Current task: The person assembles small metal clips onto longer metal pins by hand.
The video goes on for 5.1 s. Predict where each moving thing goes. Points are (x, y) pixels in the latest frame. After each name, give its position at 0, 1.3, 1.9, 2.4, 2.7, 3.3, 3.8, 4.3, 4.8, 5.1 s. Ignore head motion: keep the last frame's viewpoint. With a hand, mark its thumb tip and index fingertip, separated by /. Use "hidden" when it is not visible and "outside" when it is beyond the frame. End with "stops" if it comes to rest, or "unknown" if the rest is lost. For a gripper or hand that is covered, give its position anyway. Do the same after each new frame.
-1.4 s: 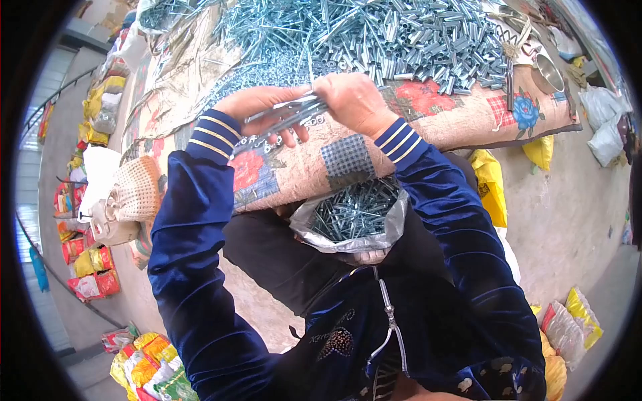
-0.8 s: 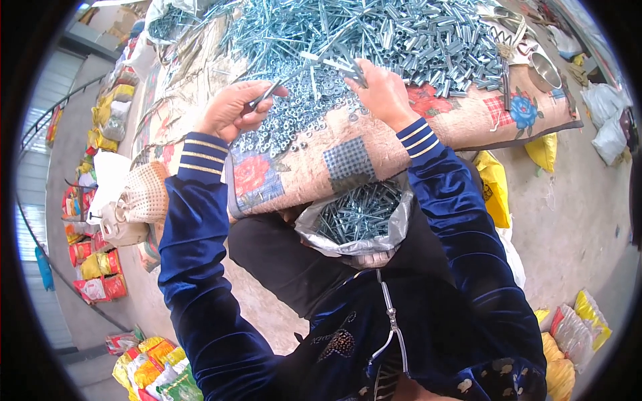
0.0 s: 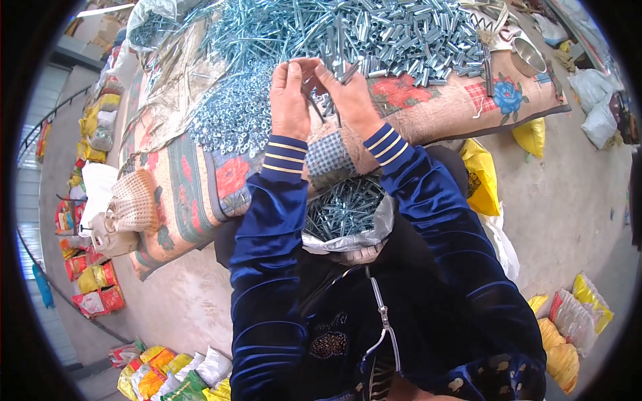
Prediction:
bunch of long metal bolts: (323, 95) (315, 157) (300, 191) (297, 194) (291, 197) (292, 203) (275, 200) (272, 195) stops
long metal bolt: hidden hidden hidden hidden hidden (314, 186) (293, 184) (282, 176) (287, 177) (291, 179)
short metal sleeve: hidden hidden hidden (342, 74) (315, 133) (317, 164) (297, 207) hidden hidden hidden
left hand: (294, 63)/(304, 59) (329, 173)/(333, 169) (312, 192)/(321, 193) (310, 199)/(319, 200) (306, 204)/(312, 209) (311, 214)/(314, 212) (290, 199)/(299, 196) stops
right hand: (319, 69)/(320, 71) (316, 115)/(315, 115) (339, 127)/(340, 119) (341, 76)/(349, 71) (320, 129)/(311, 127) (317, 156)/(311, 152) (316, 129)/(308, 122) (339, 119)/(325, 113) (342, 115)/(346, 111) (332, 112)/(333, 105)

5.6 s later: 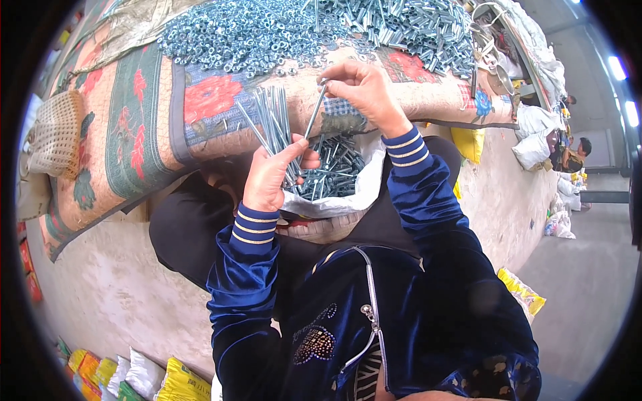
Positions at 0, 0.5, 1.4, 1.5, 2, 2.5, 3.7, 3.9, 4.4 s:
bunch of long metal bolts: (278, 130) (261, 127) (258, 123) (275, 132) (273, 121) (274, 118) (279, 132) (281, 131) (299, 135)
long metal bolt: (313, 118) (294, 107) (325, 102) (327, 103) (327, 104) (325, 104) hidden hidden hidden
short metal sleeve: hidden hidden hidden hidden hidden hidden (384, 39) (380, 40) (331, 72)
small metal washer: (323, 82) (295, 86) hidden hidden hidden hidden hidden hidden hidden
left hand: (302, 141)/(301, 139) (290, 135)/(289, 131) (286, 128)/(290, 132) (293, 133)/(299, 138) (304, 142)/(301, 139) (304, 143)/(301, 139) (300, 139)/(301, 144) (303, 140)/(303, 143) (319, 151)/(320, 150)
right hand: (331, 83)/(325, 75) (315, 72)/(307, 62) (323, 104)/(319, 101) (327, 98)/(322, 97) (323, 87)/(320, 89) (323, 103)/(314, 97) (381, 44)/(389, 45) (378, 41)/(388, 39) (339, 77)/(333, 61)

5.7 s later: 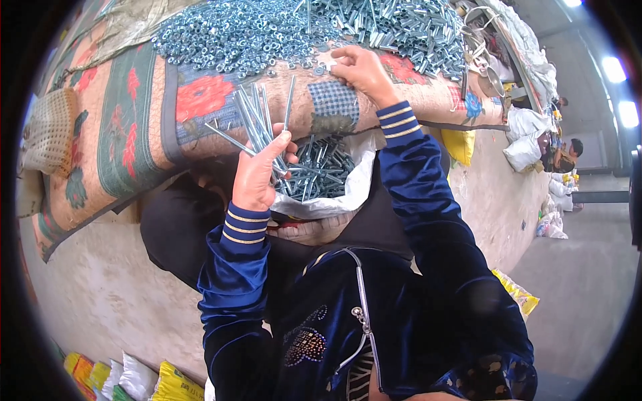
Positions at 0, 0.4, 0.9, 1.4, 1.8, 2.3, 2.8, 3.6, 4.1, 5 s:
bunch of long metal bolts: (260, 128) (267, 127) (248, 123) (259, 127) (273, 130) (270, 126) (273, 128) (271, 122) (266, 120) (279, 123)
long metal bolt: (288, 110) (298, 114) (282, 97) (292, 112) (312, 119) (318, 120) (325, 113) (322, 102) (320, 102) (328, 104)
short metal sleeve: hidden hidden hidden hidden hidden hidden (308, 135) (304, 122) stops
small metal washer: (329, 63) (322, 72) (284, 79) hidden hidden hidden hidden hidden hidden hidden
left hand: (287, 135)/(284, 131) (293, 139)/(291, 135) (280, 131)/(276, 127) (284, 139)/(281, 136) (296, 149)/(294, 143) (296, 138)/(298, 137) (296, 139)/(298, 147) (296, 136)/(293, 137) stops
right hand: (334, 68)/(334, 61) (328, 74)/(327, 65) (294, 70)/(294, 63) (307, 83)/(303, 82) (333, 91)/(329, 85) (320, 117)/(321, 109) (320, 115)/(317, 111) (323, 88)/(331, 104) (320, 95)/(326, 103) (309, 118)/(306, 121)

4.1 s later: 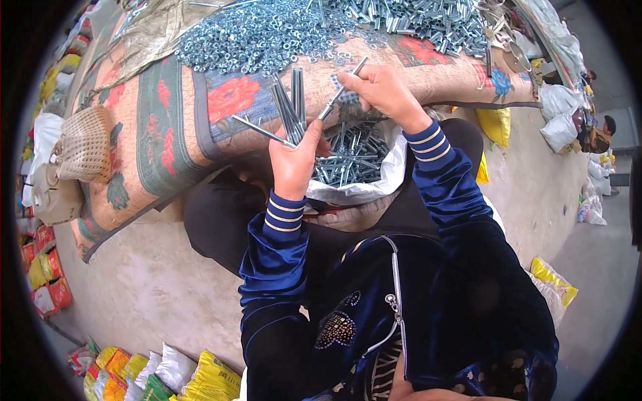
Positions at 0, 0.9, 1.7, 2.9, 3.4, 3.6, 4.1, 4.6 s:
bunch of long metal bolts: (292, 112) (306, 114) (306, 116) (298, 116) (293, 117) (288, 117) stops
long metal bolt: hidden hidden hidden (335, 118) (318, 134) (315, 129) (316, 126) (317, 124)
short metal sleeve: hidden hidden (381, 19) (348, 87) (318, 136) stops
right hand: (342, 84)/(350, 91) (333, 106)/(331, 109) (376, 27)/(388, 22) (354, 84)/(350, 79) (358, 47)/(357, 47) (343, 59)/(344, 51) (358, 49)/(360, 48) (337, 64)/(334, 59)

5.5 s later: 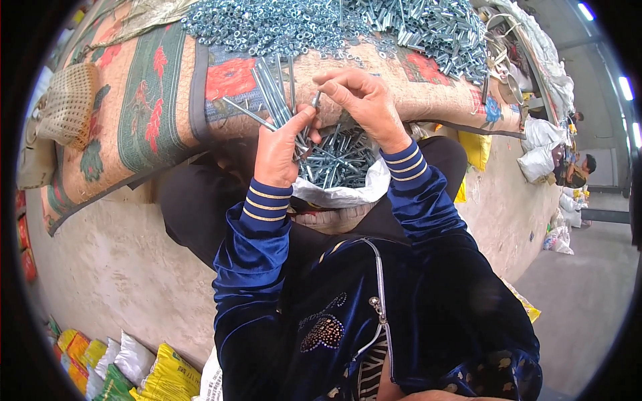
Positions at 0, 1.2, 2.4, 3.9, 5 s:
bunch of long metal bolts: (279, 100) (292, 108) (307, 115) (292, 100) (303, 110)
long metal bolt: (312, 113) (325, 128) (353, 96) (347, 90) hidden
short metal sleeve: hidden hidden (340, 117) (328, 107) hidden
small hex nut: (316, 101) hidden hidden (338, 97) hidden
left hand: (311, 110)/(312, 110) (317, 116)/(323, 121) (330, 127)/(334, 131) (320, 116)/(321, 118) (320, 116)/(322, 125)
right hand: (327, 90)/(324, 85) (334, 100)/(334, 102) (346, 99)/(345, 102) (357, 75)/(348, 85) (393, 39)/(405, 35)

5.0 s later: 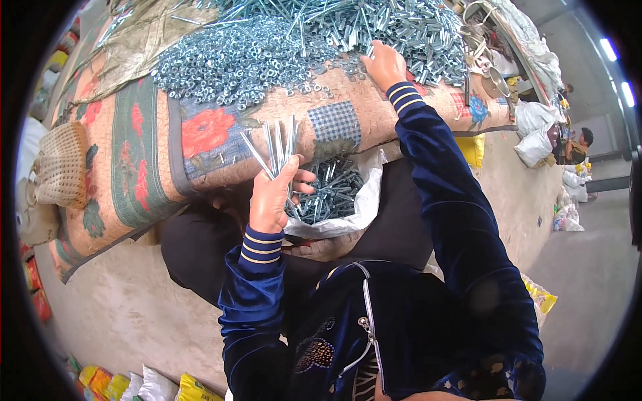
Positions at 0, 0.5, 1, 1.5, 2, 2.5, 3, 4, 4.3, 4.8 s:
bunch of long metal bolts: (278, 152) (284, 151) (279, 153) (269, 151) (267, 151) (272, 153) (262, 146) (245, 148) (250, 148) (257, 143)
long metal bolt: hidden (309, 151) (309, 162) (297, 150) (296, 150) (302, 151) (293, 148) (273, 142) (281, 141) (297, 148)
short metal sleeve: (369, 50) (350, 93) (315, 146) (292, 175) (292, 175) (294, 177) (289, 172) hidden hidden (290, 169)
small metal washer: hidden hidden hidden hidden (324, 83) (307, 119) (296, 128) (273, 148) (280, 152) (294, 154)
small hex nut: hidden hidden hidden hidden hidden hidden hidden (276, 92) (284, 110) (301, 135)
left hand: (295, 157)/(301, 163) (301, 157)/(309, 162) (299, 161)/(304, 164) (289, 158)/(290, 159) (289, 157)/(292, 156) (295, 160)/(294, 160) (286, 156)/(287, 155) (268, 154)/(269, 153) (277, 155)/(277, 153) (284, 153)/(289, 155)
right hand: (363, 56)/(375, 49) (358, 88)/(347, 88) (319, 139)/(318, 141) (355, 74)/(359, 71) (325, 86)/(328, 81) (317, 117)/(311, 111) (311, 122)/(301, 114) (282, 91)/(279, 81) (291, 106)/(286, 98) (296, 143)/(299, 141)

